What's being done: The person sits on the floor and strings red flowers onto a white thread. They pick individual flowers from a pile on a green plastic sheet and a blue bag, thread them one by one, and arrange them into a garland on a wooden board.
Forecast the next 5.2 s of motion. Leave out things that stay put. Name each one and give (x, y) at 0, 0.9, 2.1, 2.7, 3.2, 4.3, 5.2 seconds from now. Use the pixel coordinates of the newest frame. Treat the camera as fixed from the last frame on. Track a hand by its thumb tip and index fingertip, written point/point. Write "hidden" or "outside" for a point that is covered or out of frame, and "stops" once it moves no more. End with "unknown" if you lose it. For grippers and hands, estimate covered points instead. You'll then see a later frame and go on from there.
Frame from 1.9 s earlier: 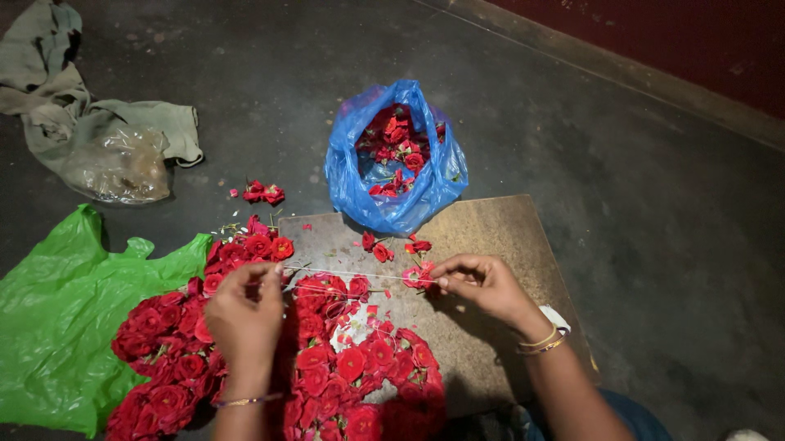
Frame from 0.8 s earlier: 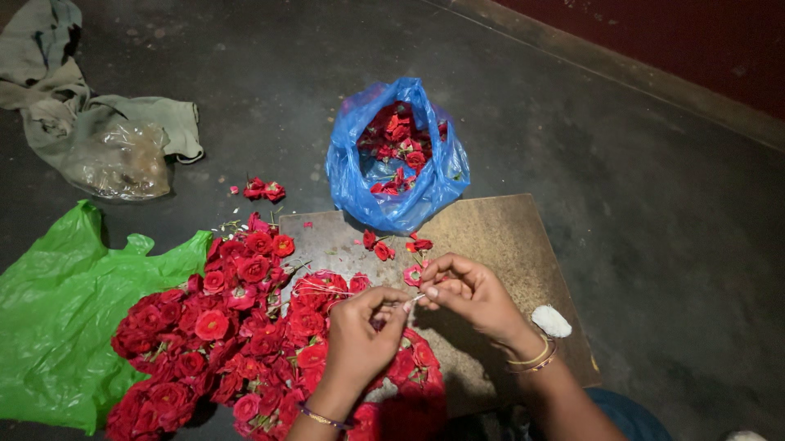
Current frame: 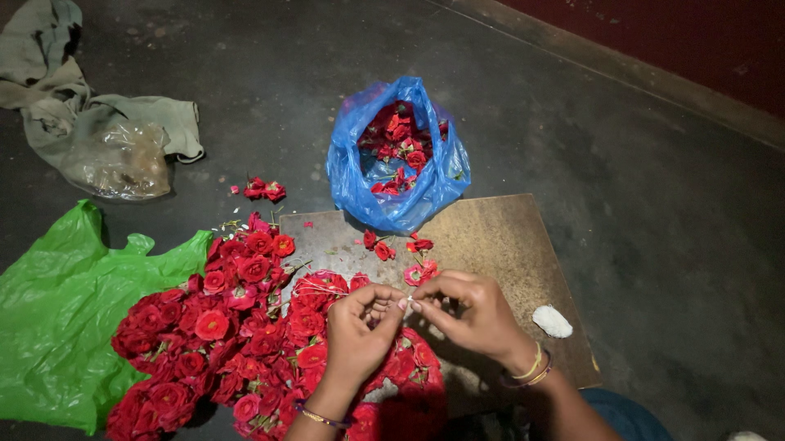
long white thread: (408, 301) (408, 304) (379, 295) (386, 284) (308, 297) (401, 308) (388, 244)
short white thread piece: hidden hidden hidden hidden (539, 245) (499, 257) (499, 257)
left hand: (402, 301)/(405, 299) (400, 301)/(400, 296) (357, 280)/(358, 279) (342, 275)/(326, 313) (262, 269)/(253, 308) (400, 285)/(412, 299) (230, 216)/(248, 219)
right hand: (418, 306)/(416, 296) (421, 299)/(417, 305) (413, 293)/(415, 299) (495, 239)/(496, 250) (615, 220)/(612, 231) (387, 340)/(372, 293) (514, 257)/(513, 251)

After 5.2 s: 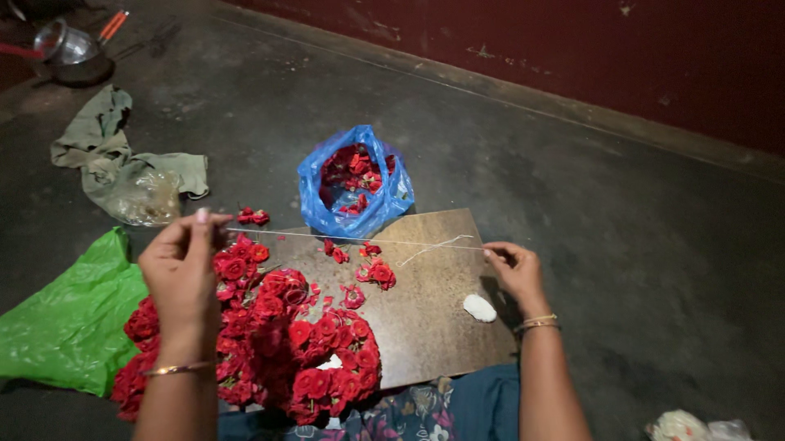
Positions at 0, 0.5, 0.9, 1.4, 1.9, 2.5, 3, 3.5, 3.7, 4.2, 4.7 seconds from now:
long white thread: (356, 240) (408, 284) (474, 287) (485, 285) (485, 280) (545, 259) stops
short white thread piece: (435, 245) (435, 245) (435, 245) (517, 229) (514, 229) (528, 224) (455, 267) (437, 295) (430, 290) (434, 275) (428, 261)
left hand: (204, 214)/(222, 218) (286, 258)/(294, 258) (313, 288)/(315, 282) (315, 293)/(315, 285) (334, 296)/(334, 290) (368, 316)/(375, 290) (363, 296)/(353, 283) (408, 295)/(402, 281) (401, 290)/(399, 286) (343, 283)/(360, 276) (312, 282)/(323, 282)
right hand: (487, 252)/(487, 247) (495, 250)/(488, 238) (477, 248)/(464, 233) (521, 242)/(528, 236) (500, 237)/(506, 217) (501, 220)/(504, 220) (429, 258)/(424, 255) (412, 283)/(406, 281) (412, 280)/(405, 277) (457, 252)/(445, 246) (471, 234)/(461, 232)

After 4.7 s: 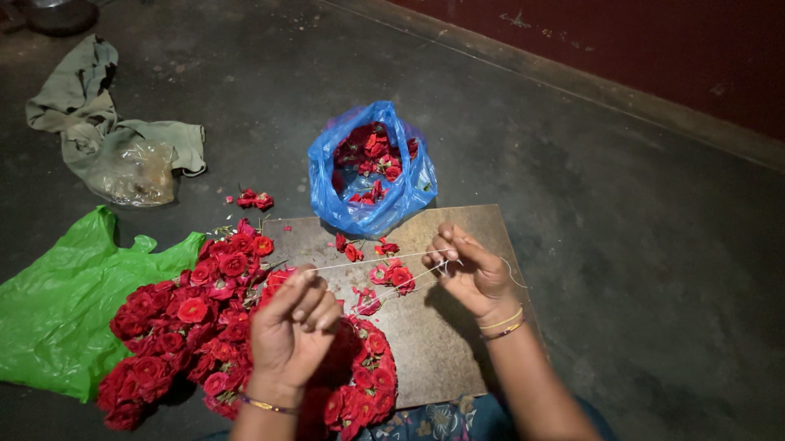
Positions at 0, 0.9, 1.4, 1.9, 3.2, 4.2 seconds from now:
short white thread piece: (386, 258) (412, 279) (361, 258) (422, 265) (387, 301) (372, 281)
left hand: (298, 279)/(308, 279) (347, 307)/(348, 328) (331, 274)/(276, 217) (372, 361)/(292, 216) (405, 400)/(370, 317) (356, 285)/(332, 326)
right hand: (459, 240)/(450, 238) (468, 230)/(440, 233) (420, 279)/(410, 272) (470, 229)/(468, 219) (432, 261)/(432, 261) (408, 271)/(417, 291)

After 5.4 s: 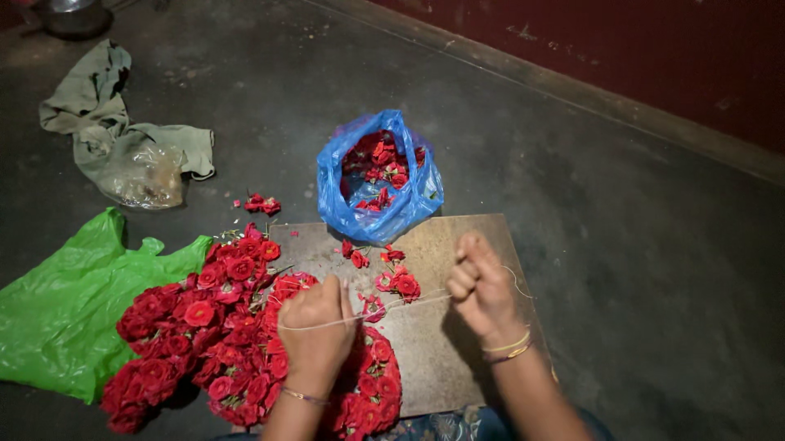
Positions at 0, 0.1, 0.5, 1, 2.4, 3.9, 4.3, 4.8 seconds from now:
long white thread: (513, 276) (513, 276) (513, 276) (513, 276) (444, 286) (457, 283) (442, 293) (447, 289)
short white thread piece: (399, 305) (406, 302) (421, 298) hidden hidden hidden hidden hidden
left hand: (345, 283)/(333, 298) (339, 290)/(330, 301) (365, 339)/(358, 338) (389, 334)/(388, 313) (408, 296)/(408, 296) (417, 285)/(419, 283) (431, 286)/(438, 290) (436, 298)/(440, 299)
right hand: (473, 240)/(467, 254) (496, 231)/(488, 246) (521, 220)/(497, 227) (521, 222)/(462, 208) (480, 235)/(462, 228) (487, 288)/(489, 283) (444, 303)/(444, 295) (449, 290)/(450, 284)

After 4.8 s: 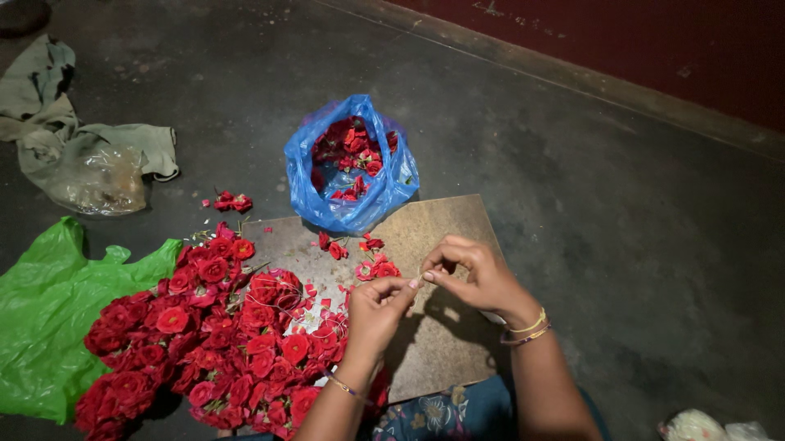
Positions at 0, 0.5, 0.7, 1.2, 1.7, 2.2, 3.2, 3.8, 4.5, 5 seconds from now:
long white thread: (421, 278) (417, 276) (412, 289) (410, 289) (404, 279) (395, 285) (390, 286) (390, 289) (398, 285) (403, 289)
left hand: (415, 286)/(420, 286) (411, 288)/(413, 292) (408, 290)/(411, 297) (403, 294)/(398, 295) (401, 287)/(406, 286) (395, 288)/(395, 293) (384, 289)/(381, 287) (380, 291)/(378, 289) (385, 291)/(382, 289) (393, 296)/(389, 305)
right hand: (427, 277)/(428, 271) (434, 267)/(429, 260) (431, 288)/(421, 272) (420, 293)/(417, 287) (408, 268)/(400, 265) (400, 286)/(403, 279) (395, 281)/(417, 289) (397, 289)/(400, 285) (408, 278)/(414, 282) (411, 273)/(419, 284)

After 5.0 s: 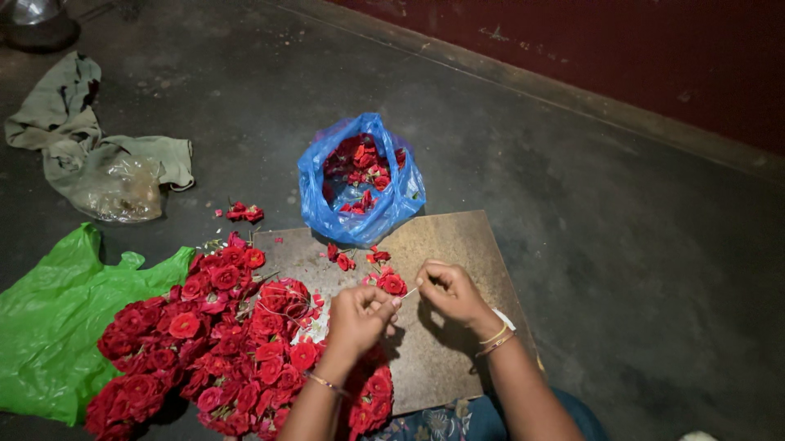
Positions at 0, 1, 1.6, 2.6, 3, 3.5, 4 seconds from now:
long white thread: (408, 294) (410, 269) (411, 301) (377, 299) (379, 293) (377, 301) (382, 296)
left hand: (398, 301)/(394, 309) (368, 293)/(365, 296) (362, 292)/(360, 295) (365, 283)/(369, 283) (359, 288)/(360, 290) (366, 294)/(369, 293) (374, 301)/(377, 301)
right hand: (416, 279)/(423, 290) (457, 252)/(451, 262) (466, 245)/(454, 251) (390, 320)/(385, 327) (399, 309)/(393, 303) (384, 306)/(381, 301) (391, 299)/(380, 280)

